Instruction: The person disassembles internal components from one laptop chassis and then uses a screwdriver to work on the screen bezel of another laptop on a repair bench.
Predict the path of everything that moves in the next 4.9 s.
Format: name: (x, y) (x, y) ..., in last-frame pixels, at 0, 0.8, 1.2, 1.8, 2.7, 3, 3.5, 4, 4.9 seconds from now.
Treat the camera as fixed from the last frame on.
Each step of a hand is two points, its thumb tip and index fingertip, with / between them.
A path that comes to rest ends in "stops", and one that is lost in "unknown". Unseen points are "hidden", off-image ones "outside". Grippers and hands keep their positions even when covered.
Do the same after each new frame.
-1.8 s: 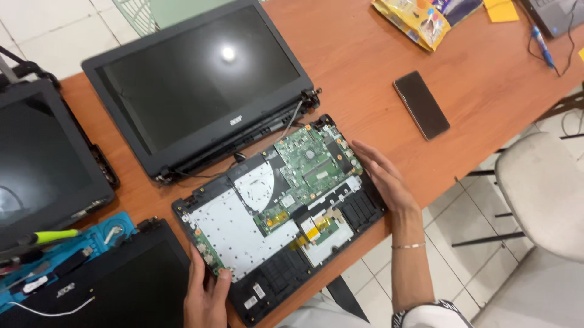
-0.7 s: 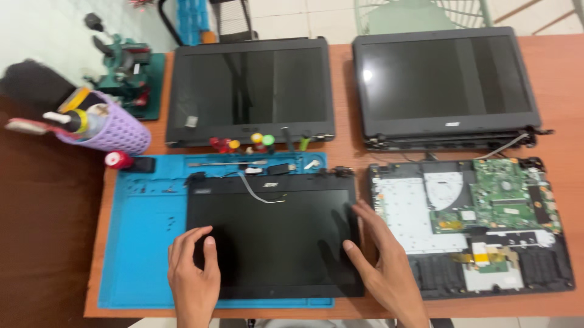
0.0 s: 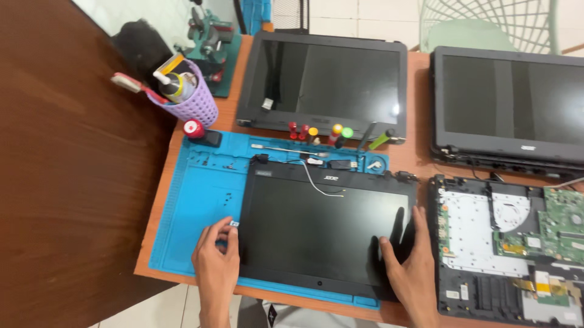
lime-green screwdriver: (379, 141) (379, 141) (379, 141) (378, 137) (377, 131) (381, 127) (371, 139) (220, 193) (205, 214)
left hand: (232, 230)/(230, 221) (230, 183)/(225, 189) (314, 172)/(306, 174) (395, 142)/(404, 108) (397, 127)/(391, 118) (402, 122)/(398, 111) (384, 133)/(383, 122) (192, 191)/(187, 187) (175, 222)/(175, 217)
right hand: (384, 239)/(419, 207) (312, 199)/(314, 177) (371, 180)/(379, 160) (386, 170)/(401, 146) (387, 166)/(397, 144) (373, 168)/(377, 153) (377, 169)/(386, 151) (324, 191)/(326, 168) (259, 212)/(257, 187)

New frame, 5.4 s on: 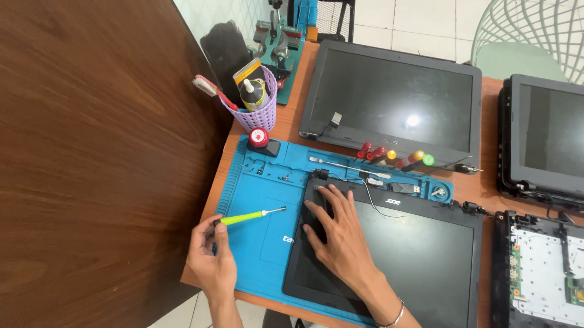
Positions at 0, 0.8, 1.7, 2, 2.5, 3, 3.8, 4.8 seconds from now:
lime-green screwdriver: (245, 217) (238, 200) (240, 211) (239, 212) (242, 207) (240, 213) (240, 206) (238, 191)
left hand: (223, 223)/(220, 217) (213, 207)/(212, 201) (215, 217)/(214, 209) (215, 218)/(214, 210) (219, 213)/(218, 206) (217, 220)/(216, 213) (216, 212)/(214, 205) (214, 198)/(211, 190)
right hand: (307, 229)/(308, 203) (302, 213)/(302, 197) (296, 212)/(294, 198) (295, 212)/(290, 202) (295, 211)/(291, 199) (293, 213)/(288, 200) (291, 210)/(288, 198) (285, 180)/(281, 169)

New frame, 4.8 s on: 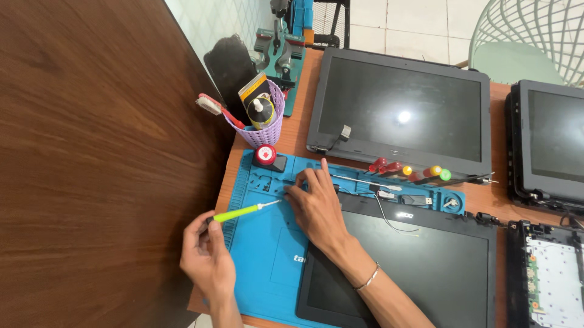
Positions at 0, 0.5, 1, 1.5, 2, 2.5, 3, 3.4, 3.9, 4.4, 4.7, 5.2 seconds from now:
lime-green screwdriver: (239, 212) (243, 228) (243, 204) (241, 208) (358, 208) (405, 193) (450, 179) (451, 179) hidden hidden hidden (452, 186)
left hand: (215, 222)/(211, 213) (218, 235)/(216, 226) (219, 214)/(217, 206) (217, 217)/(215, 210) (365, 211)/(361, 201) (500, 205)/(503, 191) (492, 189)/(489, 179) (493, 187)/(489, 177) (493, 185)/(485, 174) (494, 189)/(487, 176) (498, 200)/(502, 170) (307, 235)/(298, 218)
right hand: (289, 199)/(284, 188) (306, 215)/(293, 200) (286, 200)/(283, 193) (305, 211)/(304, 193) (414, 240)/(424, 218) (475, 241)/(486, 225) (471, 231)/(483, 216) (472, 230)/(484, 215) (472, 230)/(482, 216) (471, 230)/(483, 215) (472, 233)/(494, 212) (458, 259)/(501, 234)

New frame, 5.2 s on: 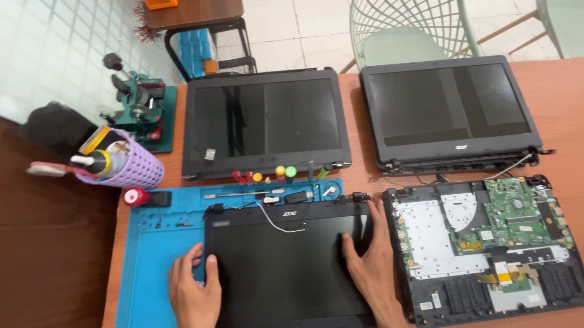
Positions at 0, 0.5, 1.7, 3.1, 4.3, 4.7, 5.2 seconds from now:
black Acer display assembly with white antenna wire: (292, 272) (292, 271) (289, 267) (276, 286) (252, 287) (246, 263) (281, 295)
left hand: (211, 256)/(201, 243) (219, 253)/(202, 243) (209, 241)/(207, 237) (136, 290)/(133, 262) (178, 305)/(194, 284) (199, 327)/(206, 308) outside/(170, 301)
right hand: (347, 235)/(373, 202) (356, 244)/(381, 208) (376, 234)/(380, 211) (381, 288)/(369, 275) (337, 302)/(321, 280) (358, 291)/(347, 269) (387, 258)/(369, 254)

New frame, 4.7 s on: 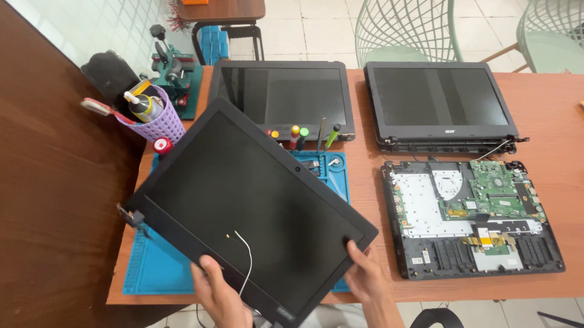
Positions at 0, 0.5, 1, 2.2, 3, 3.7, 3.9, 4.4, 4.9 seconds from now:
black Acer display assembly with white antenna wire: (251, 211) (281, 246) (287, 246) (283, 215) stops
left hand: (206, 260)/(212, 249) (115, 262)/(174, 250) (197, 254)/(196, 252) (210, 230)/(199, 237) (279, 274)/(274, 242) (278, 272)/(276, 232) (277, 274)/(273, 233) (275, 274)/(270, 234) (271, 277)/(268, 240)
right hand: (352, 241)/(342, 227) (378, 216)/(362, 216) (353, 210)/(360, 194) (344, 188)/(363, 166) (314, 275)/(310, 234) (298, 276)/(281, 234) (296, 276)/(281, 237) (289, 279)/(287, 253) (290, 278)/(289, 256)

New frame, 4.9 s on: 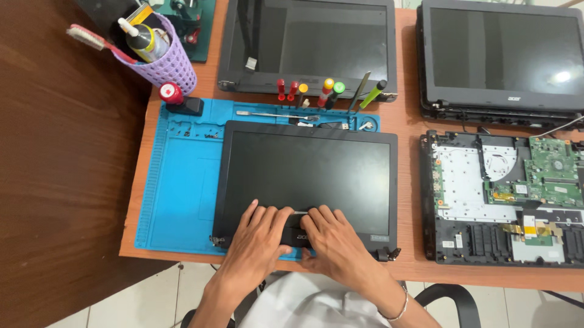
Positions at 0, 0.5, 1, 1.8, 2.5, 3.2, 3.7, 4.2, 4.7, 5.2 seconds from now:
left hand: (289, 250)/(289, 212) (287, 248)/(289, 209) (277, 249)/(279, 208) (261, 247)/(265, 202) (264, 247)/(266, 207) (261, 246)/(267, 212) (262, 246)/(264, 213) (262, 247)/(265, 219) (259, 253)/(257, 228) (261, 255)/(259, 230)
right hand: (309, 254)/(310, 231) (306, 252)/(303, 227) (303, 250)/(302, 228) (292, 255)/(287, 230) (284, 249)/(286, 229) (260, 260)/(278, 229) (280, 256)/(276, 230) (267, 258)/(279, 236) (273, 257)/(274, 232) (295, 258)/(300, 238)

